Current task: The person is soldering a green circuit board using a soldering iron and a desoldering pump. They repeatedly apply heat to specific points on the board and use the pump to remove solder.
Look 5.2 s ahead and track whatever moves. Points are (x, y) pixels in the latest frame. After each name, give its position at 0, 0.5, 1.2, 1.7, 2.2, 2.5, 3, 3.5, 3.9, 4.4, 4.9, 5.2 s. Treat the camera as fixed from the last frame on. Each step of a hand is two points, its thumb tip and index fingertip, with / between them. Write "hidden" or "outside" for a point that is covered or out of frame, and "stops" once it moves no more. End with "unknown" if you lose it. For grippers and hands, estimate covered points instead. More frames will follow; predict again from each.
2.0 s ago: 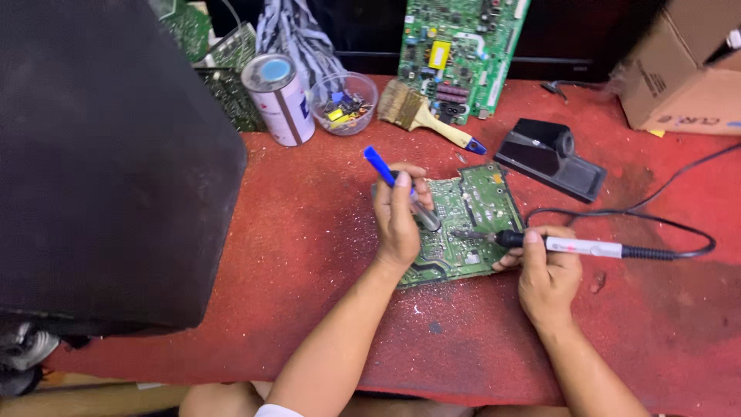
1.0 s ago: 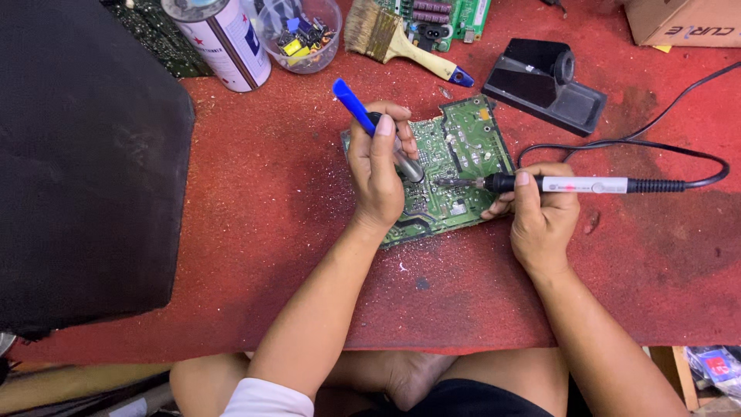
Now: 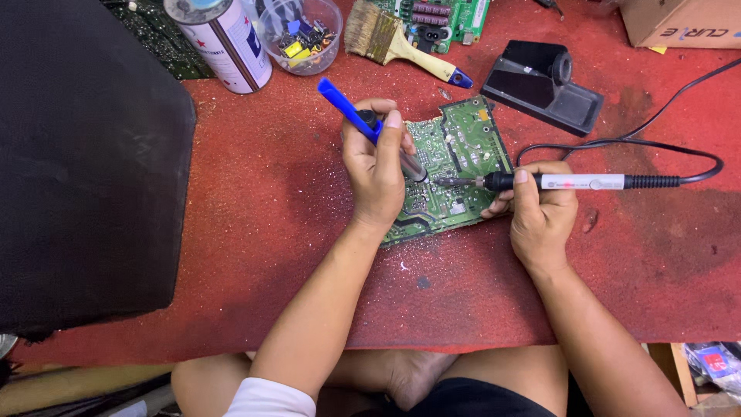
blue desoldering pump: (372, 129) (375, 132) (377, 137) (378, 136) (453, 135) (321, 116) (285, 123) (267, 123) (319, 134) (369, 145) stops
white and black soldering iron: (556, 182) (555, 183) (553, 185) (554, 183) (584, 171) (585, 172) (578, 169) (597, 172) (566, 180) (587, 189) (581, 187) (577, 191)
left hand: (395, 118)/(391, 109) (398, 115)/(385, 101) (396, 119)/(389, 107) (397, 118)/(392, 102) (449, 125)/(446, 105) (334, 106)/(347, 93) (259, 95)/(320, 133) (266, 113)/(208, 68) (293, 108)/(315, 94) (370, 130)/(381, 122) stops
right hand: (523, 171)/(523, 170) (522, 172)/(520, 170) (521, 175)/(521, 176) (522, 173)/(519, 173) (573, 154)/(559, 160) (577, 154)/(569, 167) (562, 156)/(558, 162) (584, 156)/(581, 157) (551, 168)/(539, 169) (559, 175)/(557, 178) (554, 176)/(552, 178) (547, 177)/(544, 181)

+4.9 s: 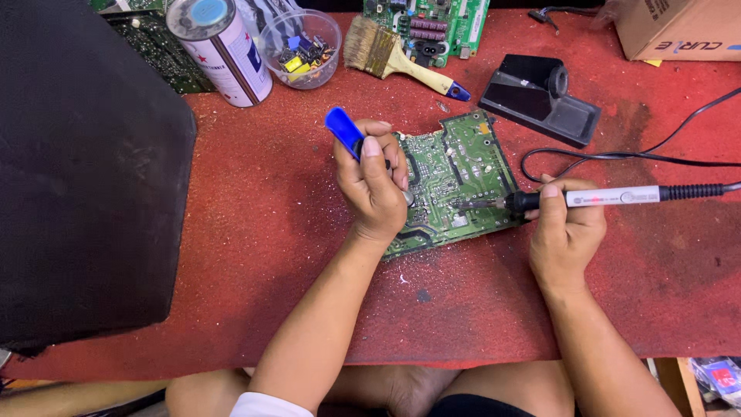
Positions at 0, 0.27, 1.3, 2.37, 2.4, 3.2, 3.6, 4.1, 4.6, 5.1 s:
blue desoldering pump: (368, 156) (366, 155) (367, 151) (368, 156) (368, 155) (356, 143) (376, 148) (386, 150) stops
white and black soldering iron: (581, 198) (578, 201) (571, 196) (572, 210) (572, 210) (566, 213) (567, 208) (567, 212) (563, 214) (568, 177)
left hand: (371, 143)/(385, 133) (370, 141)/(383, 131) (366, 141)/(385, 127) (374, 145)/(393, 132) (374, 145)/(393, 132) (377, 124)/(348, 103) (393, 131)/(368, 104) (406, 138)/(386, 108) stops
right hand: (554, 187)/(552, 189) (547, 188)/(544, 192) (536, 184)/(538, 189) (536, 194)/(536, 201) (536, 194)/(536, 201) (531, 197)/(531, 202) (531, 193)/(531, 199) (527, 195)/(527, 201) (520, 196)/(522, 199) (536, 170)/(535, 177)

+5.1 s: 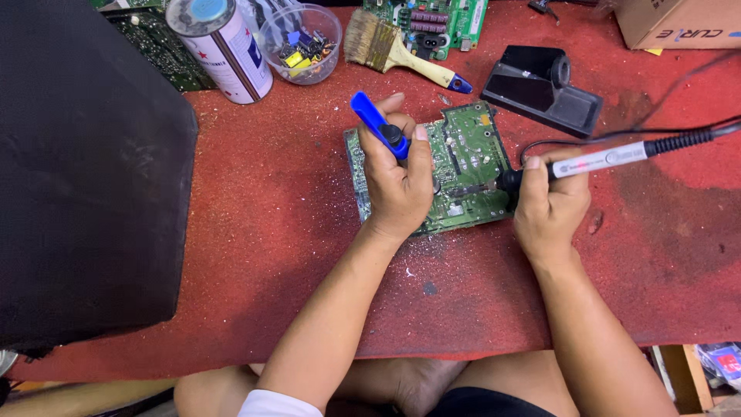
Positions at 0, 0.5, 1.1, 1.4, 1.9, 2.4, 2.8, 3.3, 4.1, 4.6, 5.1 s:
white and black soldering iron: (572, 167) (537, 245) (557, 228) (556, 227) (559, 222) (564, 225) (560, 223) (565, 224) (560, 219) (579, 169) (572, 154)
right hand: (540, 160)/(539, 167) (497, 223)/(503, 218) (518, 208)/(522, 208) (518, 207)/(522, 207) (519, 202)/(524, 204) (525, 203)/(528, 203) (522, 202)/(527, 203) (530, 204)/(533, 207) (524, 202)/(531, 204) (559, 156)/(560, 163) (547, 146)/(541, 157)

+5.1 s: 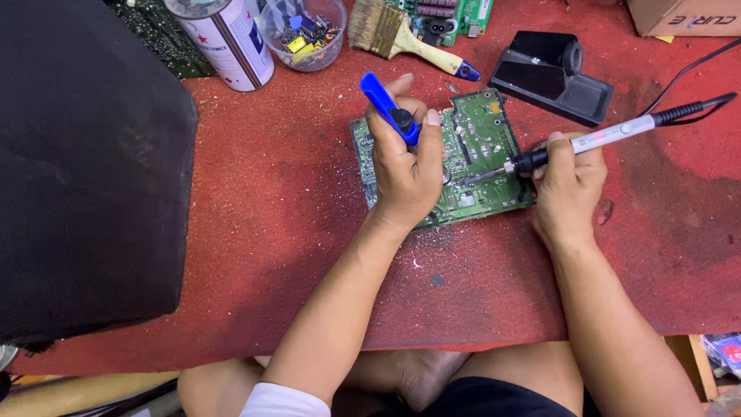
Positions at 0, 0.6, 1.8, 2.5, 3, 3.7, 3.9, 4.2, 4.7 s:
blue desoldering pump: (405, 126) (410, 127) (414, 130) (413, 131) (415, 132) (374, 122) (379, 122) (383, 121) (403, 126)
white and black soldering iron: (585, 142) (583, 142) (585, 147) (587, 147) (588, 150) (573, 131) (562, 115) (558, 111) (606, 209)
left hand: (429, 117)/(406, 83) (432, 117)/(410, 84) (436, 119)/(416, 87) (434, 119)/(416, 88) (437, 121)/(415, 89) (394, 104)/(368, 75) (399, 106)/(375, 76) (402, 104)/(380, 76) (427, 116)/(405, 83)
right hand: (558, 135)/(552, 145) (555, 135)/(551, 146) (559, 141)/(554, 150) (561, 139)/(559, 150) (561, 144)/(555, 154) (537, 133)/(543, 142) (521, 126)/(528, 134) (519, 123)/(527, 131) (571, 191)/(568, 194)

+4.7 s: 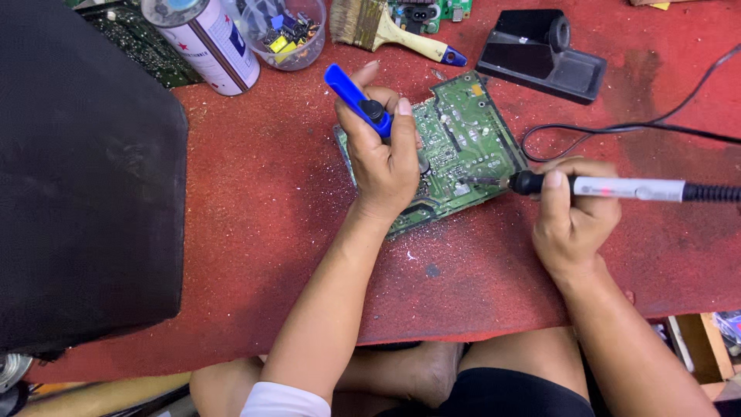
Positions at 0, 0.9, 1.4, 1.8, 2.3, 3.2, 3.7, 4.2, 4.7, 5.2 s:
blue desoldering pump: (377, 117) (378, 117) (381, 118) (390, 122) (393, 124) (383, 123) (400, 128) stops
white and black soldering iron: (595, 186) (579, 187) (573, 190) (573, 195) (576, 187) (581, 184) (586, 177) (589, 179) (589, 179) (591, 185)
left hand: (400, 104)/(375, 72) (399, 102)/(376, 71) (404, 106)/(378, 74) (413, 110)/(387, 74) (417, 114)/(391, 75) (406, 109)/(383, 77) (424, 119)/(401, 85) (428, 120)/(405, 83) (429, 119)/(401, 82) (422, 117)/(395, 80)
right hand: (558, 171)/(556, 174) (540, 170)/(536, 174) (534, 170)/(535, 177) (532, 173)/(532, 185) (535, 166)/(532, 181) (539, 163)/(538, 174) (545, 158)/(544, 170) (548, 160)/(546, 171) stops

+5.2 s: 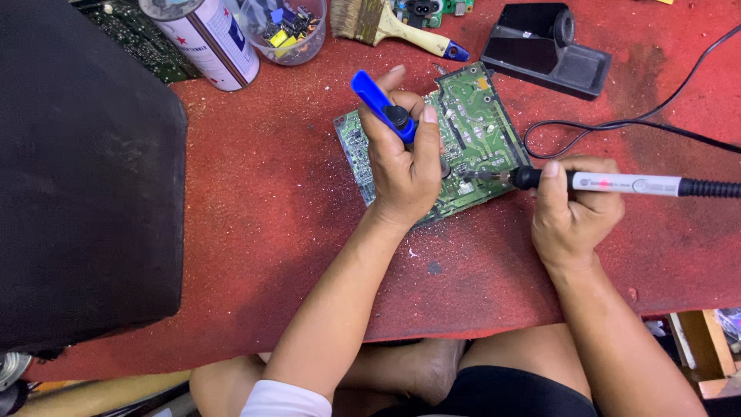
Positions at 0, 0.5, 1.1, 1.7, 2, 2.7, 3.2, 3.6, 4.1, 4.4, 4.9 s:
blue desoldering pump: (402, 123) (401, 122) (399, 121) (399, 122) (400, 121) (398, 126) (403, 128) (406, 126) (346, 106) (248, 122) (266, 109)
white and black soldering iron: (595, 182) (590, 181) (590, 186) (586, 189) (579, 192) (580, 188) (586, 184) (618, 171) (649, 162) (641, 158) (612, 113)
left hand: (425, 113)/(397, 75) (423, 111)/(396, 74) (423, 111)/(394, 74) (424, 110)/(396, 73) (425, 110)/(397, 75) (423, 112)/(397, 78) (427, 116)/(399, 81) (431, 116)/(404, 80) (368, 88)/(344, 51) (188, 88)/(263, 124) (253, 82)/(214, 54)
right hand: (554, 160)/(550, 173) (549, 161)/(545, 172) (551, 165)/(544, 177) (545, 167)/(545, 177) (538, 168)/(539, 179) (538, 163)/(538, 177) (545, 163)/(540, 174) (579, 149)/(576, 163) (626, 140)/(619, 157) (619, 139)/(612, 155) (588, 95)/(566, 110)

